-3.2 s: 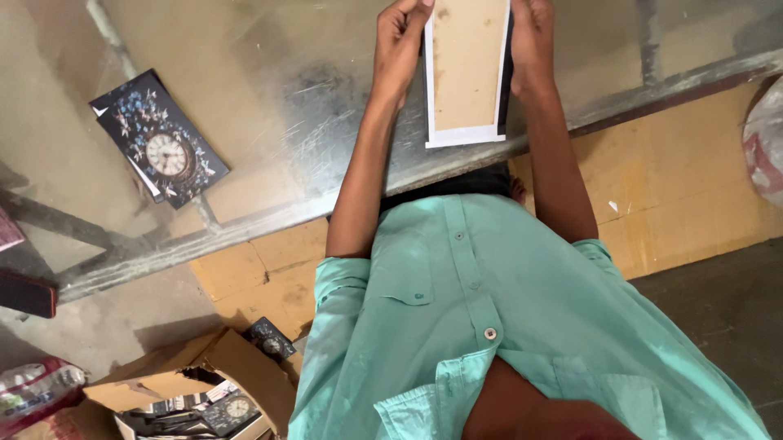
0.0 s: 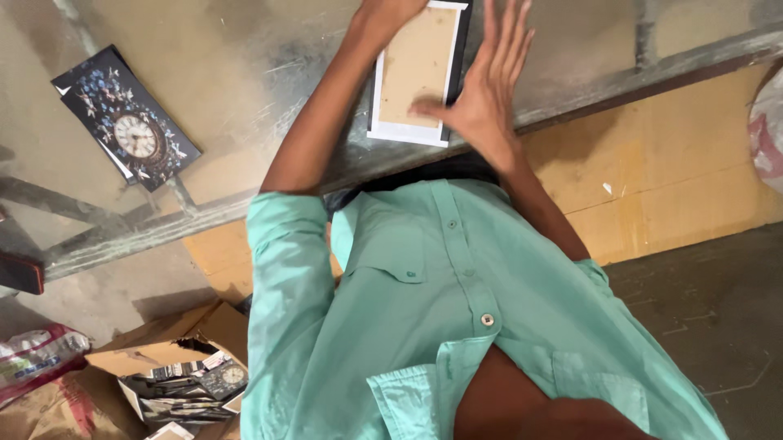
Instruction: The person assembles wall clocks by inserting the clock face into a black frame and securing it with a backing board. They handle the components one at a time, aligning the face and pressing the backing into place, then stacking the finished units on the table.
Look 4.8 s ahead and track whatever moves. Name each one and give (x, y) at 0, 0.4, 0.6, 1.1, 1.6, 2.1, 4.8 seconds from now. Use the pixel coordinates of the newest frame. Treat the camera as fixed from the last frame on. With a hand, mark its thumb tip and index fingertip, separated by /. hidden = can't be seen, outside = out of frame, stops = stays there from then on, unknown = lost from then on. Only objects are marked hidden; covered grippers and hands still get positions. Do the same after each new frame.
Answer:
black clock-print panel with tan backing board: (418, 70) (459, 54) (485, 44) (466, 69) (459, 74) (443, 84) (110, 162)
right hand: (415, 104)/(494, 10) (478, 73)/(588, 13) (531, 68)/(561, 11) (560, 30)/(535, 54) (513, 28)/(523, 51) (475, 36)/(469, 18) (431, 109)/(457, 66)

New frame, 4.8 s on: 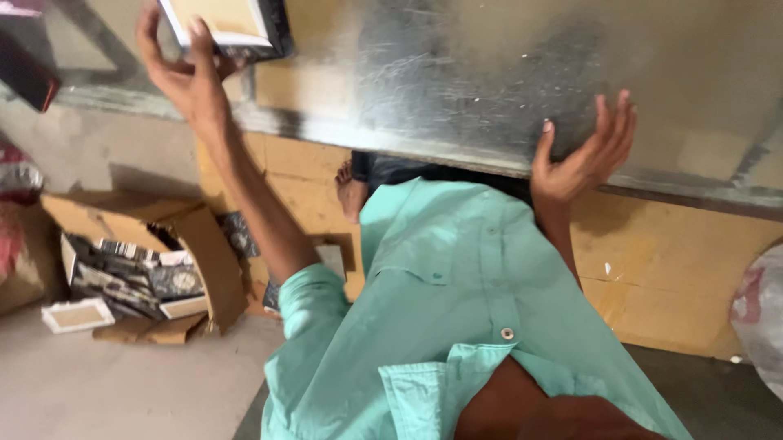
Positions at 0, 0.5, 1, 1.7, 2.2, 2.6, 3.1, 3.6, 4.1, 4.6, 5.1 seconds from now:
black clock-print panel with tan backing board: (223, 17) (270, 4) stops
black clock-print panel with streaked tan backing board: hidden hidden outside (528, 126) (551, 61) (546, 70) (550, 66) (559, 70) (544, 66) (578, 48) (524, 102)
right hand: (549, 127)/(604, 101) (567, 132)/(597, 114) (588, 133)/(617, 113) (574, 122)/(578, 96) (618, 38)/(619, 35) (574, 64)/(601, 20) (543, 71)/(572, 17) (561, 95)/(645, 32) (515, 95)/(631, 17) (566, 112)/(612, 85) (589, 88)/(607, 61)

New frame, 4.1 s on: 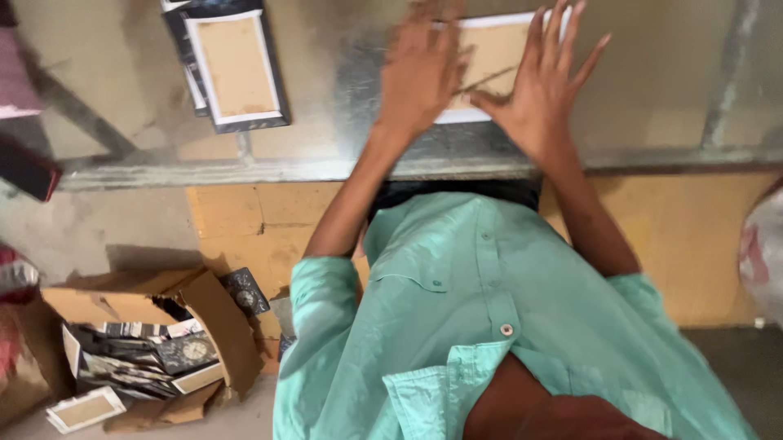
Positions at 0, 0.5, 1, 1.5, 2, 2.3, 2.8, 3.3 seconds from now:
black clock-print panel with streaked tan backing board: (487, 67) (511, 45) (475, 102) (494, 86) (488, 86) (491, 85) stops
left hand: (463, 58)/(442, 5) (461, 75)/(449, 43) (434, 91)/(474, 61) (462, 73)/(470, 48) (460, 90)/(479, 65) (460, 92)/(480, 67) (474, 110)/(447, 45) (461, 55)/(451, 44)
right hand: (467, 98)/(553, 10) (517, 103)/(553, 72) (528, 78)/(536, 50) unknown

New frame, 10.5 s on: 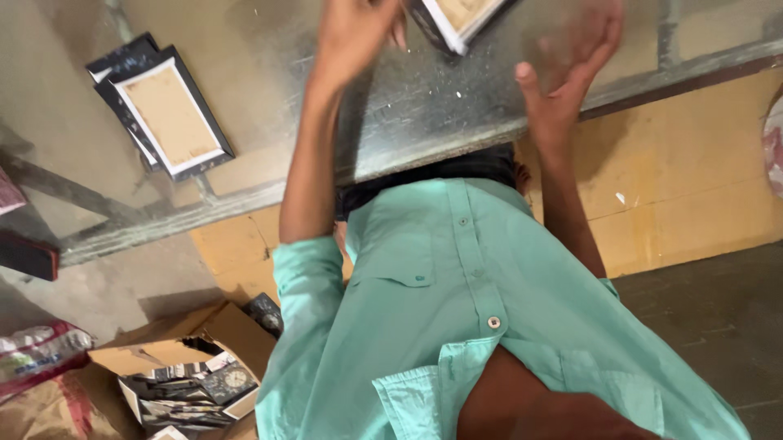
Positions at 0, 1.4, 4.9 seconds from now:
black clock-print panel with streaked tan backing board: (460, 12) (477, 71) (426, 87)
left hand: outside/(424, 12) (425, 26)/(440, 22) unknown
right hand: (518, 75)/(600, 17) (547, 16)/(541, 52) (432, 73)/(499, 5)

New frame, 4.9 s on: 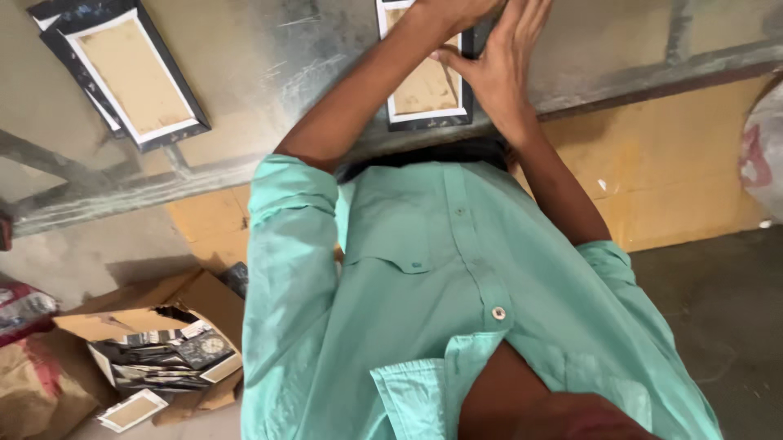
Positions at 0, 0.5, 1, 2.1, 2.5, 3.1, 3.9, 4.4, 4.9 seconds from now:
black clock-print panel with streaked tan backing board: (426, 64) (420, 46) (145, 106) (128, 79) stops
clock-print panel with white edges and tan backing board: hidden hidden hidden outside outside (406, 40) (401, 79) (413, 55) (421, 15)
right hand: (435, 48)/outside (392, 127)/(405, 50) (432, 89)/(428, 99) (424, 88)/(432, 52) (426, 86)/(425, 57) (457, 64)/(488, 27) (433, 77)/(473, 28) (452, 26)/outside outside

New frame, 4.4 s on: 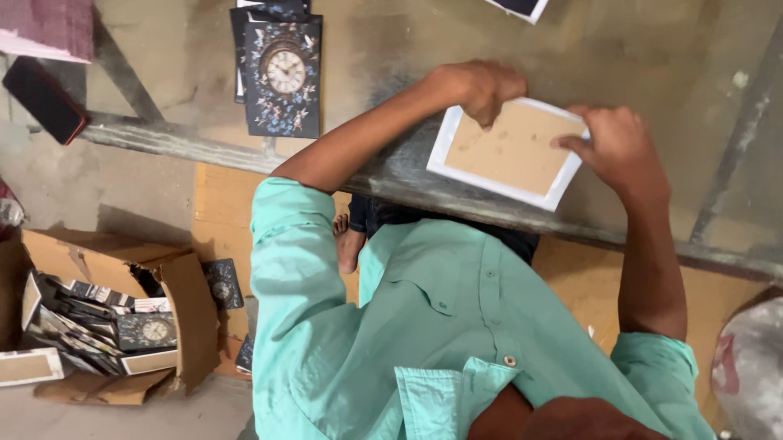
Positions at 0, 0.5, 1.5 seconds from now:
clock-print panel with white edges and tan backing board: (510, 149) (530, 125) (531, 134)
left hand: (485, 125)/(512, 109) (501, 106)/(539, 77) (518, 125)/(561, 95)
right hand: (555, 142)/(568, 117) (580, 123)/(582, 102) (533, 140)/(547, 118)

